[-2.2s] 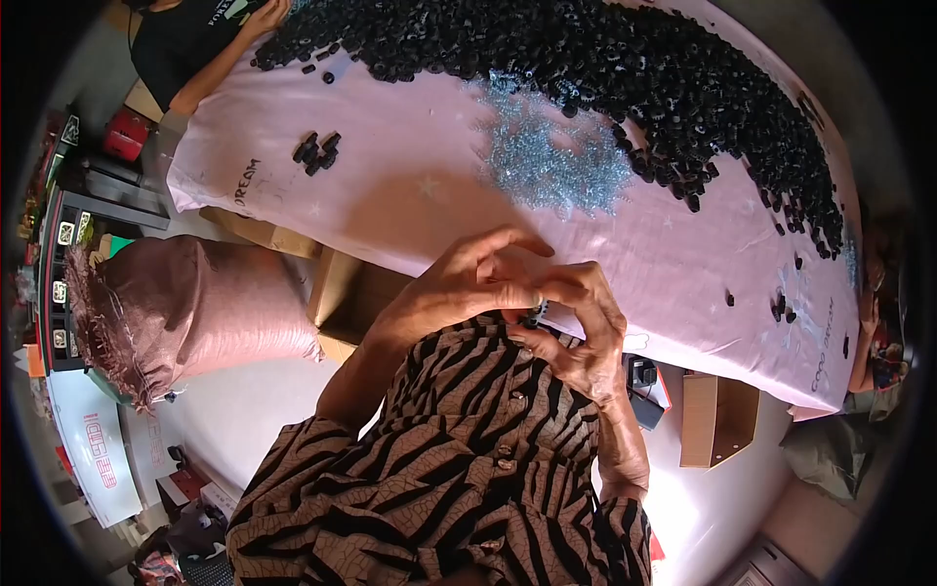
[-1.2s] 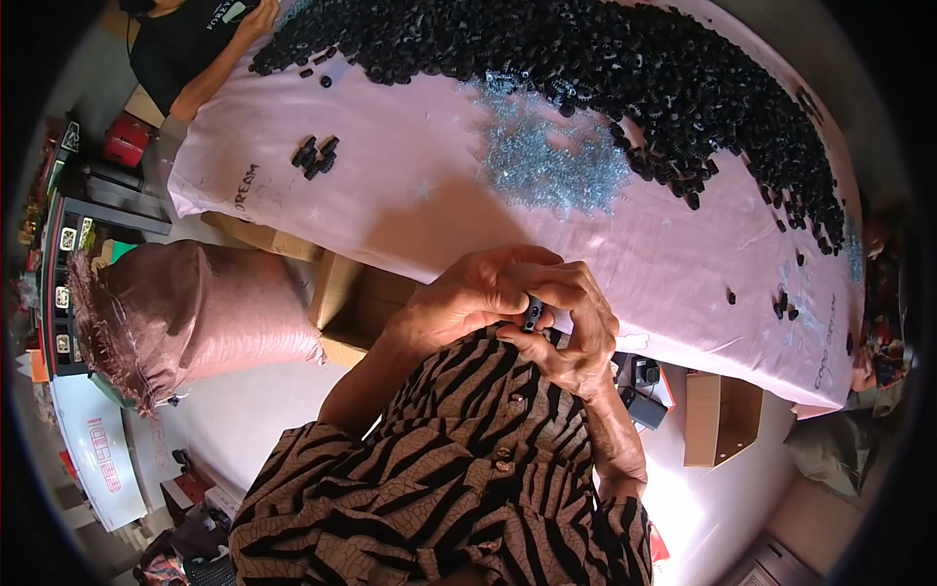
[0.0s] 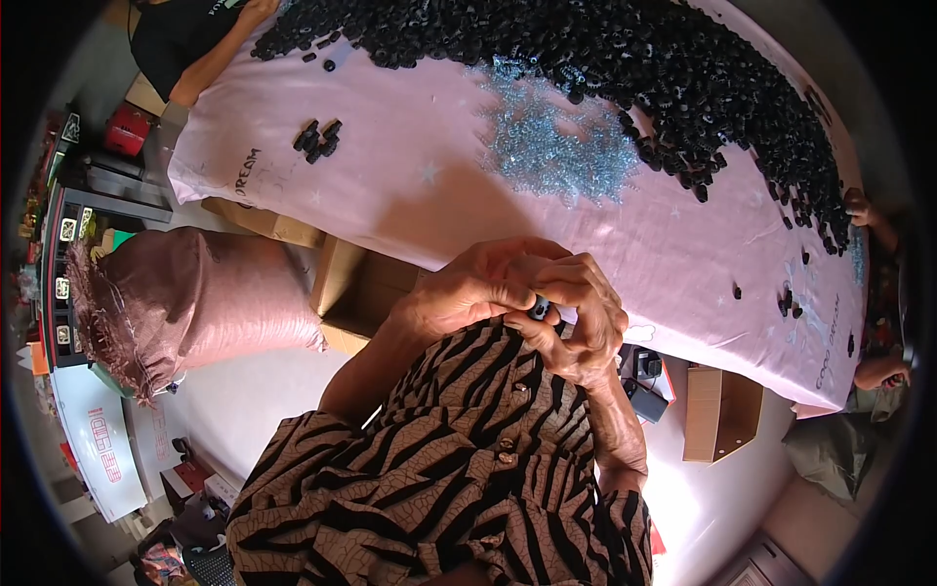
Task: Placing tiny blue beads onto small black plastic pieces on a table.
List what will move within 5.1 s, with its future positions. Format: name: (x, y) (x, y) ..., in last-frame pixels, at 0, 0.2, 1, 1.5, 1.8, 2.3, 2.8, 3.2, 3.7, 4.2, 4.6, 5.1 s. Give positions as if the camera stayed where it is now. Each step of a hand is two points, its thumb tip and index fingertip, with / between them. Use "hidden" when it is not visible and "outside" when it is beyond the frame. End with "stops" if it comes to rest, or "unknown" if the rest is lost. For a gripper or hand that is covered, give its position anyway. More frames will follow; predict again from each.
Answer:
small black plastic piece: (539, 308) (536, 310) (304, 145) (311, 143) hidden hidden hidden hidden hidden hidden hidden hidden
left hand: (531, 301)/(566, 254) (522, 302)/(571, 258) (317, 136)/(309, 131) (324, 130)/(319, 126) (399, 128)/(399, 121) (546, 233)/(550, 225) (555, 241)/(558, 232) (551, 243)/(555, 233) (547, 240)/(551, 231) (542, 238)/(546, 228) (552, 241)/(557, 237) (560, 243)/(565, 236)
right hand: (504, 318)/(542, 294) (510, 324)/(524, 302) (683, 262)/(684, 254) (676, 263)/(675, 255) (672, 268)/(670, 261) (654, 282)/(653, 263) (635, 289)/(630, 272) (613, 282)/(612, 265) (609, 281)/(608, 263) (606, 284)/(607, 261) (622, 271)/(623, 251) (722, 181)/(722, 156)

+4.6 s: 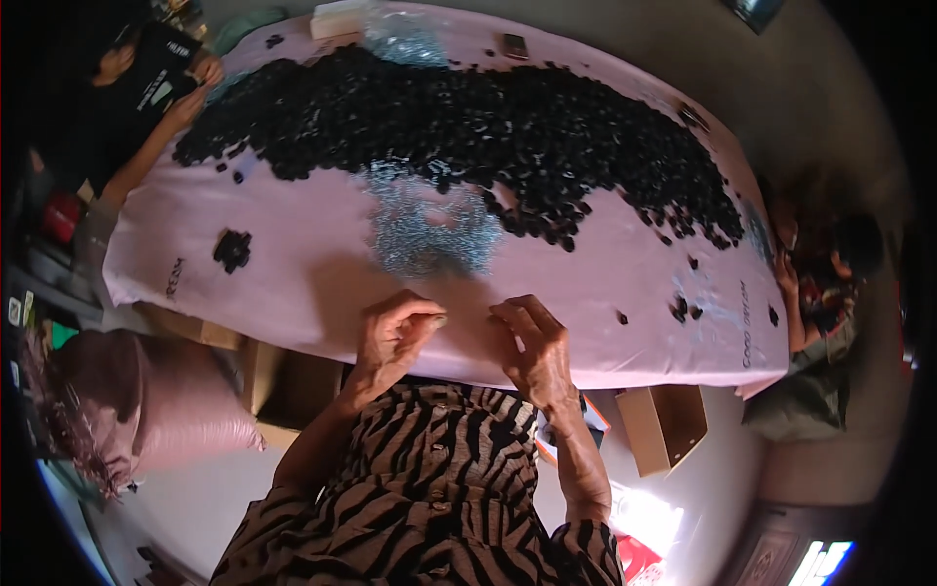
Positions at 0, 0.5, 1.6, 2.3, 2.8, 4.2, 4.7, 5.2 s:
small black plastic piece: hidden hidden hidden hidden hidden (526, 227) (448, 312) (433, 305)
left hand: (437, 318)/(440, 313) (443, 318)/(445, 311) (444, 318)/(445, 316) (447, 321)/(447, 318) (446, 321)/(447, 316) (442, 324)/(444, 311) (443, 325)/(447, 302) (430, 321)/(425, 287)
right hand: (502, 329)/(497, 313) (578, 229)/(574, 207) (545, 213)/(541, 208) (546, 211)/(542, 206) (544, 215)/(544, 209) (535, 233)/(532, 225) (461, 319)/(459, 303) (467, 315)/(457, 308)

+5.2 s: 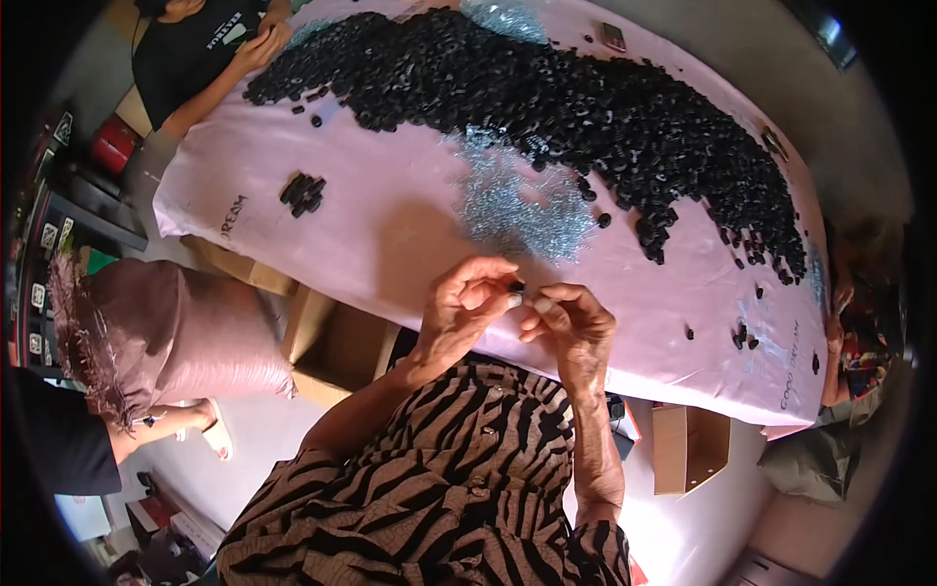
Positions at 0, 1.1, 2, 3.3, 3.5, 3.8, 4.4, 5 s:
small black plastic piece: (515, 286) (513, 313) (514, 349) (461, 254) (453, 259) stops
left hand: (509, 301)/(511, 266) (508, 330)/(517, 301) (503, 352)/(522, 334) (450, 267)/(461, 246) (442, 272)/(451, 250) stops
right hand: (548, 302)/(539, 293) (537, 327)/(540, 316) (528, 361)/(532, 350) (571, 165)/(562, 143) (570, 161)/(566, 148) (621, 187)/(618, 186) (611, 195)/(605, 180) (608, 179)/(601, 173)

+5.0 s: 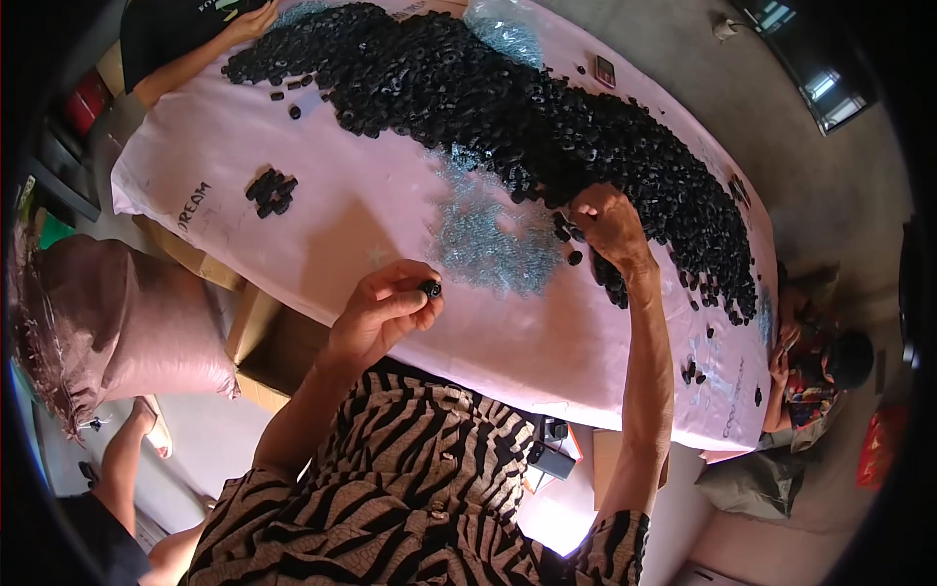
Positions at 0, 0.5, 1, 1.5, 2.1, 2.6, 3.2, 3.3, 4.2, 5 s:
small black plastic piece: (430, 289) (429, 288) (431, 287) (430, 287) (479, 322) (475, 327) (477, 333) (477, 334) (478, 351) (479, 355)
small black plastic insert: hidden hidden hidden (574, 259) (507, 342) (494, 341) (495, 340) (495, 341) hidden hidden
left hand: (417, 298)/(430, 276) (419, 297)/(431, 276) (420, 295)/(432, 275) (418, 296)/(432, 275) (468, 332)/(481, 308) (464, 337)/(476, 313) (470, 345)/(479, 324) (470, 346)/(480, 324) (473, 357)/(483, 340) (471, 359)/(482, 344)
right hand: (582, 215)/(576, 208) (580, 232)/(578, 227) (575, 240)/(576, 226) (581, 271)/(581, 263) (512, 348)/(512, 336) (503, 349)/(502, 337) (507, 346)/(503, 341) (507, 345)/(504, 341) (495, 363)/(496, 358) (492, 364)/(492, 356)

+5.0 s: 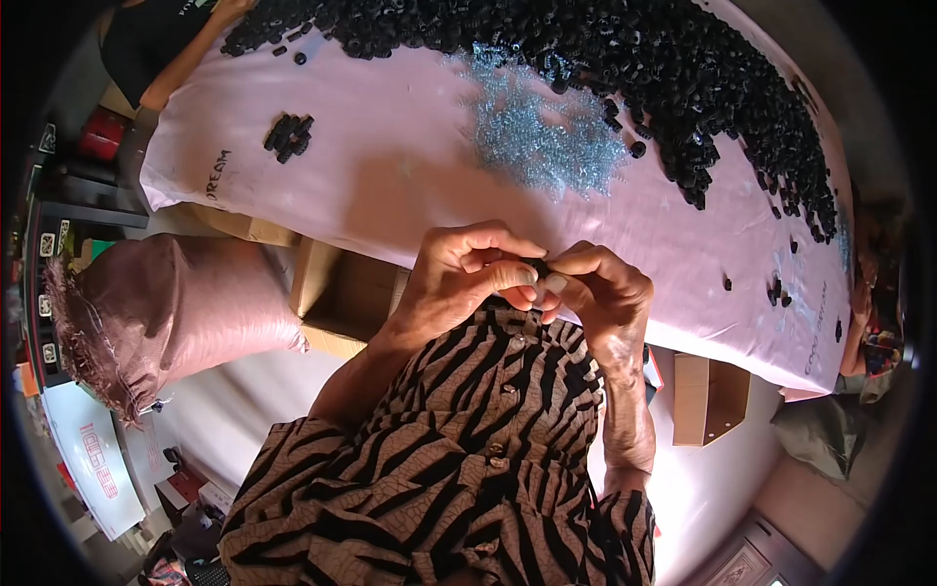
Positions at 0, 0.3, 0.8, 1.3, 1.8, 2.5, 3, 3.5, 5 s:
small black plastic piece: (536, 268) (540, 281) (532, 272) (530, 267) (530, 265) (535, 284) (535, 289) (533, 294) (544, 298)
left hand: (527, 273)/(539, 254) (527, 286)/(540, 268) (519, 279)/(536, 255) (518, 278)/(538, 250) (516, 272)/(525, 243) (530, 287)/(534, 242) (527, 282)/(547, 241) (527, 287)/(553, 240) (532, 283)/(561, 249)
right hand: (553, 277)/(552, 268) (557, 292)/(559, 288) (548, 292)/(551, 269) (546, 285)/(549, 265) (534, 294)/(543, 272) (508, 304)/(536, 263) (500, 311)/(538, 262) (499, 313)/(534, 271) (515, 301)/(547, 279)

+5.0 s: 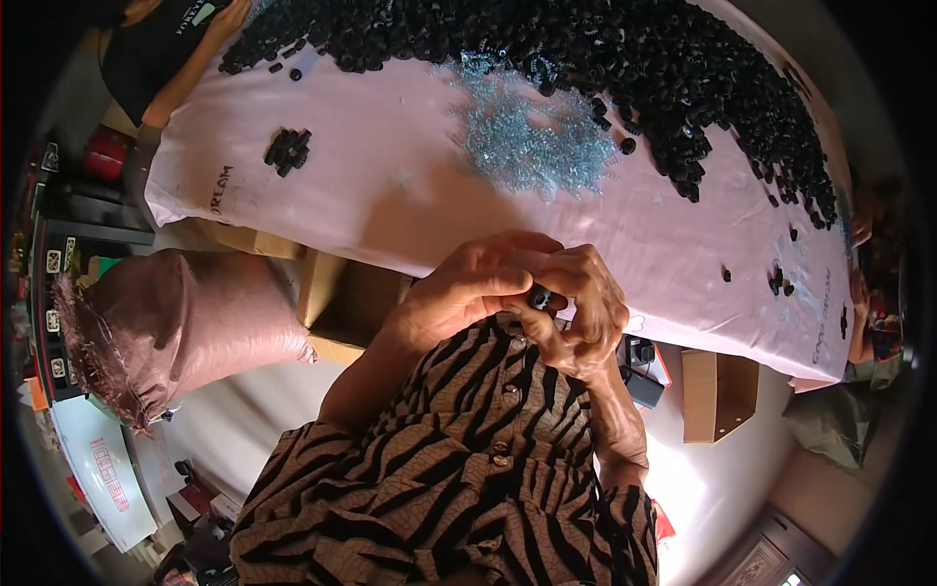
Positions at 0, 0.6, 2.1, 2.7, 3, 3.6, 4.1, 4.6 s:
small black plastic piece: (539, 297) (539, 288) (557, 271) (536, 264) (534, 266) (521, 285) (525, 304) (527, 305)
left hand: (526, 283)/(555, 250) (530, 273)/(555, 242) (547, 291)/(552, 256) (516, 279)/(520, 242) (515, 280)/(521, 245) (512, 295)/(539, 244) (508, 311)/(549, 241) (517, 309)/(552, 247)
right hand: (511, 302)/(540, 278) (507, 300)/(542, 266) (554, 286)/(574, 266) (540, 280)/(556, 261) (537, 281)/(553, 258) (509, 310)/(549, 264) (486, 346)/(521, 279) (488, 336)/(528, 286)

